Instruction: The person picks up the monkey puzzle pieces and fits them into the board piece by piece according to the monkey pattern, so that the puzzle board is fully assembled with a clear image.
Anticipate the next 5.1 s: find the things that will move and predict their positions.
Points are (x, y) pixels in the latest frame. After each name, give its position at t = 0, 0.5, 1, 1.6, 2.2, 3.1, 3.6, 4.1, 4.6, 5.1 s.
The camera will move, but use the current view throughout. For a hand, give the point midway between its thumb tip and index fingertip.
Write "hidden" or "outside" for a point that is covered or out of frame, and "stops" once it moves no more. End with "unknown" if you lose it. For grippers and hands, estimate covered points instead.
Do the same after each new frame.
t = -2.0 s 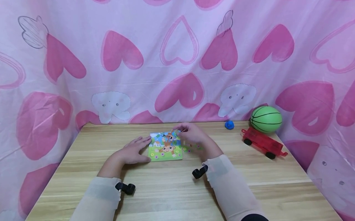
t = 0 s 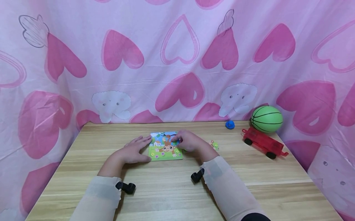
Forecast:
green puzzle piece with flowers: (188, 148) (188, 148) (188, 148) (188, 148) (188, 148) (188, 146) (169, 146) (158, 149) (156, 151) (155, 152)
right hand: (174, 145) (175, 143) (184, 141) (188, 147) (188, 148) (189, 144) (169, 143) (157, 145) (155, 149) (155, 153)

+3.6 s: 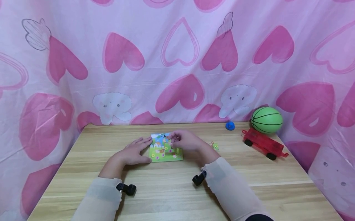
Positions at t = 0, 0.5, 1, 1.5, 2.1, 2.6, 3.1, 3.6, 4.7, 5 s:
green puzzle piece with flowers: (169, 147) (159, 150) (157, 152) stops
right hand: (170, 144) (157, 146) (155, 150) (156, 154) (156, 155) (156, 155) (169, 145) (195, 141) (204, 147) (204, 146)

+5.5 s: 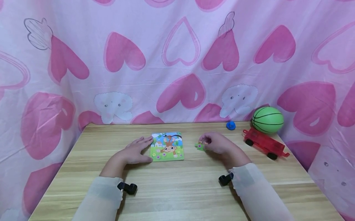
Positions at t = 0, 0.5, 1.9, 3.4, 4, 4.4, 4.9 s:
puzzle piece with monkey face: (201, 145) (182, 148) (166, 152) stops
right hand: (202, 145) (183, 147) (166, 153) (166, 155) (188, 141) (213, 141) (220, 146)

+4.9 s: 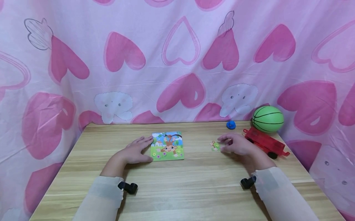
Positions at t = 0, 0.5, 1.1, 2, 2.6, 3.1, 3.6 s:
green and yellow puzzle piece: (215, 145) (216, 146) (215, 145) (200, 143) (182, 141) (178, 149) (177, 152)
right hand: (220, 146) (217, 146) (216, 147) (201, 141) (179, 141) (175, 146) (175, 148)

